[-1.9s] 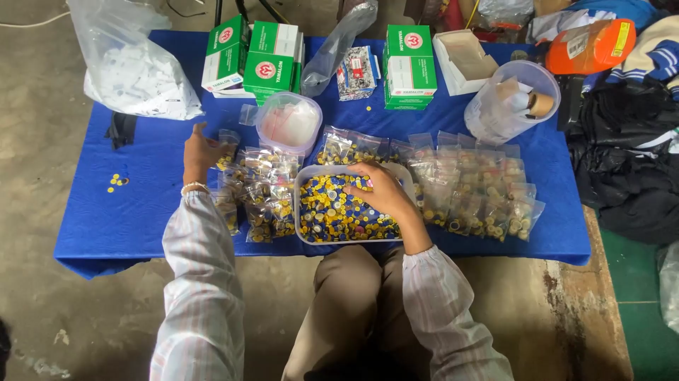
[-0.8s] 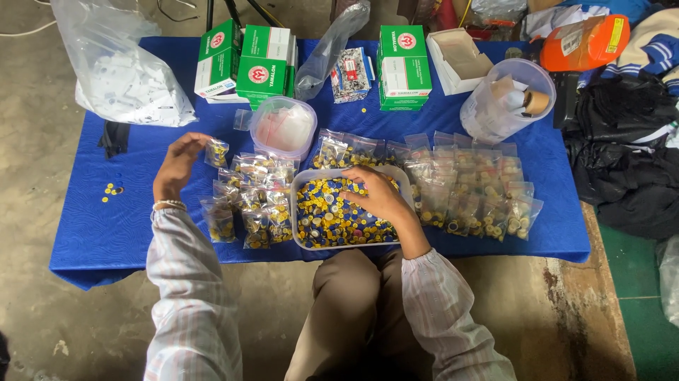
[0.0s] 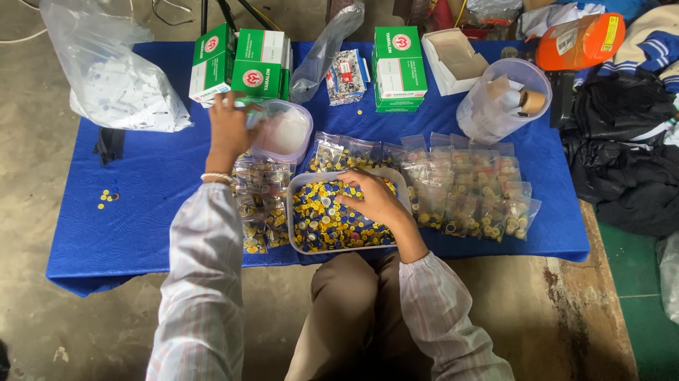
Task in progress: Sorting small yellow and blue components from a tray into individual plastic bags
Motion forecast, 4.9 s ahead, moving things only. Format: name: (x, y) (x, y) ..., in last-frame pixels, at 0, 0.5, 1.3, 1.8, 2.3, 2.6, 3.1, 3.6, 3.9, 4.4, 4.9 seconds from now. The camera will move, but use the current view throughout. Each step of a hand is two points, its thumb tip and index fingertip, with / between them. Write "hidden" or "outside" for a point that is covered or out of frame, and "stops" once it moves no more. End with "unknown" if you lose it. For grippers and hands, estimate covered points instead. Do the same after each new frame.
small clear zip bag with a pink piece: hidden (272, 113) (321, 194) (328, 197) (326, 202) (325, 205) (310, 199) (318, 200) (325, 202) stops
left hand: (261, 124)/(259, 112) (272, 121)/(275, 119) (326, 195)/(327, 196) (331, 197)/(320, 195) (329, 207)/(328, 187) (335, 210)/(323, 187) (322, 201)/(296, 185) (332, 207)/(313, 188) (335, 209)/(318, 189) stops
right hand: (340, 199)/(336, 177) (340, 196)/(338, 177) (327, 206)/(324, 195) (337, 195)/(336, 190) (331, 207)/(327, 202) (334, 208)/(332, 199) (335, 218)/(341, 212) (327, 248)/(322, 228) (345, 225)/(339, 211) (330, 203)/(326, 192) (333, 198)/(323, 193)

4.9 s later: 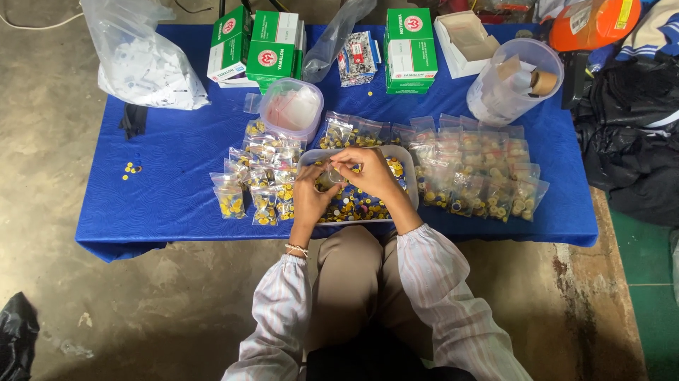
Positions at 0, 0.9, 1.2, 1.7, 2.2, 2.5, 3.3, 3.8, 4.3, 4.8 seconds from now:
right hand: (338, 166)/(329, 160) (339, 213)/(341, 206) (346, 216)/(341, 209) (345, 163)/(341, 154) (331, 163)/(329, 164) (351, 154)/(350, 155) (338, 221)/(338, 205) (349, 171)/(345, 159) (334, 165)/(330, 156) (344, 153)/(338, 147)

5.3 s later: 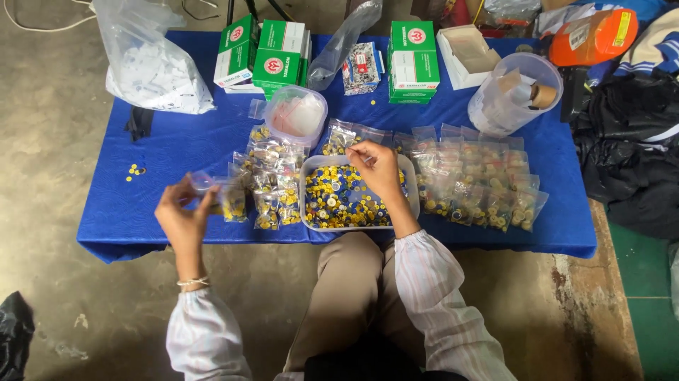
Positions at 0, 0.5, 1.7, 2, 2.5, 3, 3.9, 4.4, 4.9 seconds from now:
small clear zip bag with a pink piece: (207, 190) (205, 205) (200, 201) stops
small clear zip bag of components: hidden hidden hidden hidden hidden (297, 108) (329, 160) (325, 153) (333, 162)
left hand: (219, 190)/(197, 187) (194, 186)/(183, 184) (208, 179)/(207, 177) (201, 158)/(195, 156) (286, 107)/(283, 104) (298, 112)/(301, 114) (332, 167)/(329, 169) (332, 170)/(329, 174) (328, 167)/(328, 159)
right hand: (352, 155)/(346, 150) (351, 154)/(345, 150) (350, 152)/(345, 147) (350, 151)/(346, 146) (351, 150)/(346, 145) (349, 150)/(345, 145) (334, 166)/(330, 156) (337, 159)/(341, 156) (342, 160)/(337, 160)

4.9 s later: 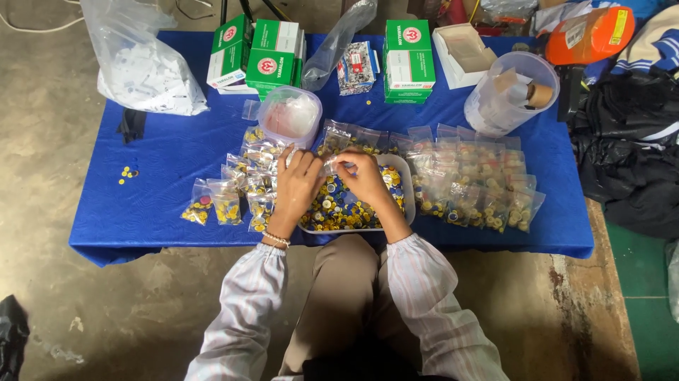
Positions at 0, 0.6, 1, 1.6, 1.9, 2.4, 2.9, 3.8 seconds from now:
small clear zip bag of components: (328, 165) (326, 175) (304, 172) (309, 174) (318, 181) (326, 184) (325, 184) (317, 185)
left hand: (323, 169)/(323, 162) (336, 187)/(325, 172) (317, 175)/(299, 164) (328, 175)/(306, 158) (331, 187)/(318, 168) (338, 192)/(326, 177) (337, 190)/(327, 175) (334, 188)/(320, 176)
right hand: (337, 163)/(332, 162) (328, 183)/(329, 171) (338, 178)/(334, 178) (316, 230)/(314, 217) (340, 209)/(335, 197) (336, 174)/(332, 163) (335, 171)/(330, 162) (325, 224)/(329, 215)

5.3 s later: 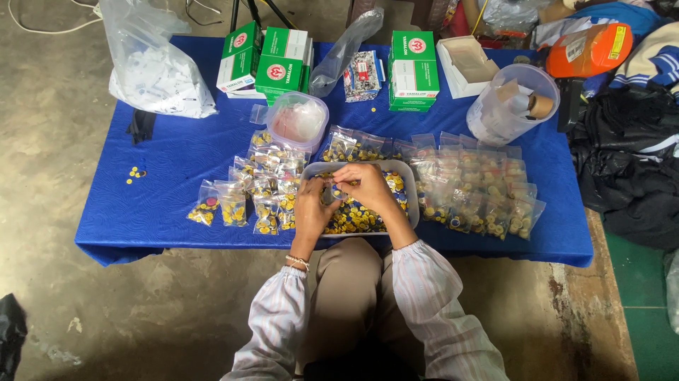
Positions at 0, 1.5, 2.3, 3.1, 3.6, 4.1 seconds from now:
small clear zip bag of components: (331, 194) (332, 189) (330, 191) (312, 179) (329, 185) (334, 187)
left hand: (341, 201)/(327, 189) (342, 196)/(327, 182) (340, 201)/(326, 185) (336, 180)/(321, 162) (339, 194)/(329, 182) (347, 199)/(331, 188)
right hand: (339, 186)/(332, 176) (354, 186)/(352, 175) (338, 183)/(332, 176) (336, 219)/(346, 217) (349, 205)/(346, 197) (343, 183)/(342, 169)

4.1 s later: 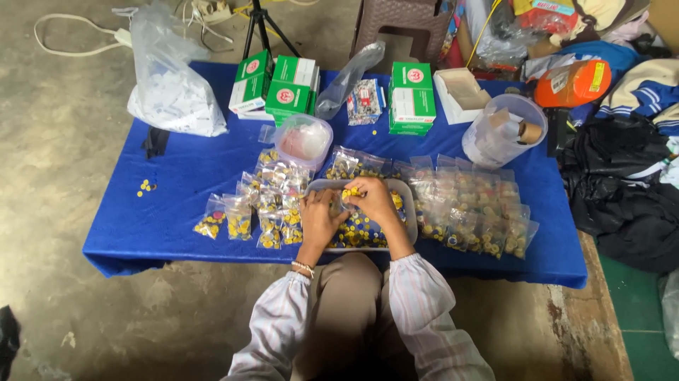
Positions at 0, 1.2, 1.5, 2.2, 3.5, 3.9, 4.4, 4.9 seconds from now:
small clear zip bag of components: (336, 203) (339, 197) (342, 196) (333, 201) hidden (233, 182) stops
empty small clear zip bag: hidden hidden hidden hidden hidden hidden (298, 136) (310, 158)
left hand: (349, 215)/(334, 203) (349, 202)/(338, 195) (354, 207)/(345, 198) (342, 203)/(341, 199) (240, 149)/(238, 141) (297, 141)/(295, 140) (308, 144)/(303, 140) (297, 145)/(297, 148)
right hand: (346, 199)/(345, 186) (345, 195)/(343, 186) (352, 182)/(349, 173) (342, 190)/(339, 185) (344, 183)/(344, 176) stops

